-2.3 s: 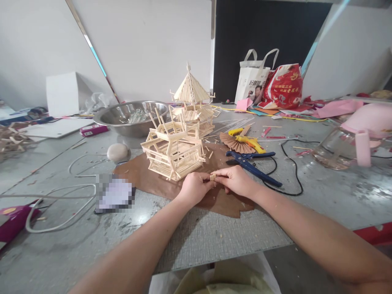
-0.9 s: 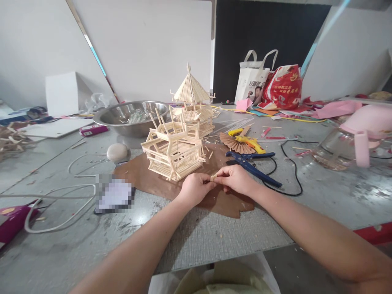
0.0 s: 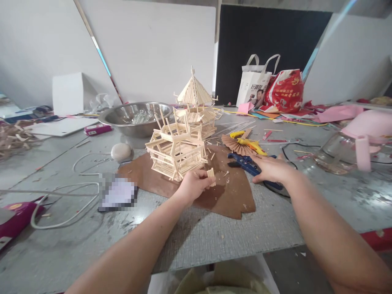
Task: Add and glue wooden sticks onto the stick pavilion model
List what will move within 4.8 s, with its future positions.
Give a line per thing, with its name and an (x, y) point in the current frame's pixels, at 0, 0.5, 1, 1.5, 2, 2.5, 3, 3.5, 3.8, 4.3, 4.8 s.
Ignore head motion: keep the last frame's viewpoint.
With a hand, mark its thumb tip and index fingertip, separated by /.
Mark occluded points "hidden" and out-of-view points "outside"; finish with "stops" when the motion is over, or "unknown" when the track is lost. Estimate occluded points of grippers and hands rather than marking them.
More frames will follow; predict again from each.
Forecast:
blue-handled cutters: (249, 166) (245, 163) (235, 160) (226, 169) (225, 169) (225, 170) (225, 169) (224, 171) (223, 171) (235, 153) (233, 167)
left hand: (217, 178)/(211, 184) (214, 178)/(211, 186) (207, 175)/(205, 186) (205, 174)/(206, 178) (204, 174)/(205, 178) (204, 174)/(205, 179) (204, 174)/(205, 178) (204, 175)/(204, 181) (203, 175)/(203, 181) (213, 176)/(212, 182) (218, 184)/(215, 189)
right hand: (254, 180)/(249, 155) (257, 170)/(251, 158) (247, 171)/(237, 154) (240, 179)/(228, 162) (240, 180)/(228, 163) (240, 179)/(228, 164) (240, 180)/(230, 167) (236, 180)/(232, 172) (235, 180)/(235, 176) (239, 164)/(241, 154) (231, 171)/(224, 162)

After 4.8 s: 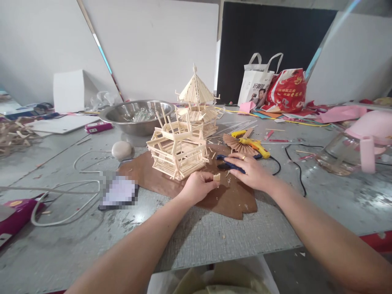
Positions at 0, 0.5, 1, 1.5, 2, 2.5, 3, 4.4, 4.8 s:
bundle of short wooden sticks: (217, 178) (217, 180) (217, 181) (217, 181) (213, 177) (212, 184) (210, 173) (208, 170) (214, 175)
left hand: (219, 183)/(216, 189) (219, 185)/(218, 189) (219, 186)/(216, 191) (219, 187)/(216, 191) (215, 182)/(209, 191) (204, 185)/(207, 188) (211, 179)/(209, 186) (215, 174)/(213, 178) (220, 181)/(218, 185)
right hand: (232, 171)/(225, 161) (233, 179)/(213, 177) (233, 179)/(214, 178) (233, 180)/(214, 180) (237, 165)/(227, 158) (238, 165)/(235, 163) (239, 153)/(239, 157) (222, 161)/(224, 162) (222, 170)/(224, 171)

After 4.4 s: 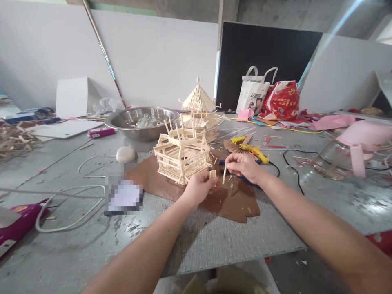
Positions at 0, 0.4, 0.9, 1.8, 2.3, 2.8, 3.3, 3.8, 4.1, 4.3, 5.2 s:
bundle of short wooden sticks: (213, 175) (218, 180) (220, 183) (219, 186) (220, 187) (220, 184) stops
short wooden stick: (224, 174) (225, 176) (224, 180) (223, 183) (221, 183) (222, 181) (224, 179) (225, 177) (225, 177) (224, 176) (221, 176)
left hand: (220, 178)/(218, 183) (224, 185)/(223, 189) (223, 190)/(223, 191) (223, 192)/(221, 196) (218, 191)/(225, 188) (222, 190)/(226, 184) (220, 186)/(224, 187) (218, 187)/(221, 185) (220, 187)/(222, 185) (222, 186)/(224, 180) (222, 188)/(221, 192)
right hand: (226, 166)/(228, 167) (226, 175)/(228, 175) (225, 182)/(226, 182) (222, 187)/(219, 186) (222, 186)/(218, 186) (222, 185)/(220, 186) (226, 179)/(222, 179) (225, 180)/(222, 182) (224, 179)/(222, 182) (223, 180)/(221, 181) (221, 185)/(218, 186)

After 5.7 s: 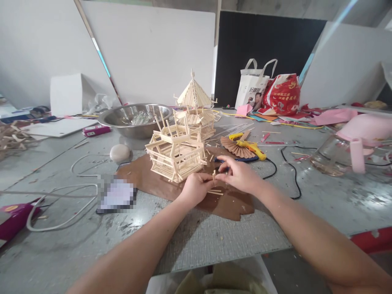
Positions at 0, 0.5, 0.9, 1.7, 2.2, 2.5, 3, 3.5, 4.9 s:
blue-handled cutters: (236, 162) (238, 170) (232, 164) (219, 168) (218, 169) (218, 169) (218, 170) (217, 172) (232, 153)
left hand: (217, 182)/(217, 186) (215, 176)/(214, 182) (213, 178)/(213, 182) (201, 176)/(204, 179) (202, 174)/(205, 177) (202, 176)/(204, 178) (202, 177)/(205, 179) (201, 178)/(204, 181) (211, 179)/(210, 186)
right hand: (219, 177)/(218, 161) (241, 182)/(238, 159) (243, 171)/(240, 163) (232, 178)/(224, 164) (230, 179)/(224, 166) (228, 179)/(224, 168) (226, 180)/(226, 174) (226, 180)/(227, 176) (230, 162)/(237, 155)

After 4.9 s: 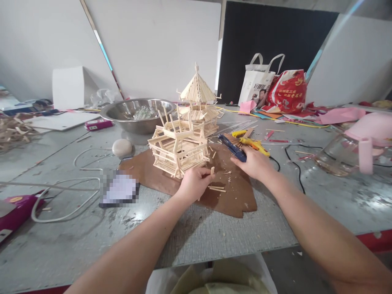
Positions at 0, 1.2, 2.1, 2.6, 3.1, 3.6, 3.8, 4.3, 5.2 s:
blue-handled cutters: (235, 149) (231, 164) (235, 171) stops
bundle of short wooden sticks: (213, 171) (217, 178) (217, 185) stops
long wooden stick: hidden hidden hidden hidden hidden (213, 137) (213, 135) (213, 126) (233, 164)
left hand: (213, 176)/(212, 182) (215, 181)/(213, 188) (215, 183)/(215, 187) (214, 185)/(213, 191) (214, 184)/(213, 190) (213, 183)/(213, 190) (214, 183)/(213, 189) (214, 182)/(212, 190) (212, 174)/(214, 176)
right hand: (233, 159)/(239, 152) (226, 168)/(233, 158) (218, 137)/(216, 137) (213, 139)/(213, 138) (215, 141)/(213, 138) (221, 136)/(219, 136) (224, 133)/(222, 135) (225, 122)/(224, 126) (240, 163)/(239, 164)

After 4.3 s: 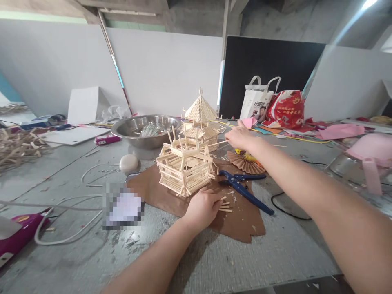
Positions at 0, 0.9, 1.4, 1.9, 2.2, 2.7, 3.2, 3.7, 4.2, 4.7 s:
long wooden stick: (219, 143) (241, 183) (227, 180) (223, 177) (223, 176) (220, 177) (224, 179) (228, 178) (227, 180) (221, 174)
left hand: (221, 201)/(220, 209) (220, 192)/(222, 194) (222, 195)/(222, 197) (225, 197)/(227, 200) (224, 197)/(224, 201) (225, 198)/(225, 201) (226, 199)/(225, 203) (226, 199)/(227, 199) (228, 198)/(223, 206) (222, 194)/(224, 196)
right hand: (231, 139)/(229, 142) (248, 182)/(247, 184) (225, 181)/(226, 182) (223, 185)/(224, 188) (222, 185)/(224, 187) (223, 191)/(222, 193) (223, 194)/(223, 194) (225, 194)/(224, 196) (225, 195)/(224, 198) (244, 202)/(238, 173)

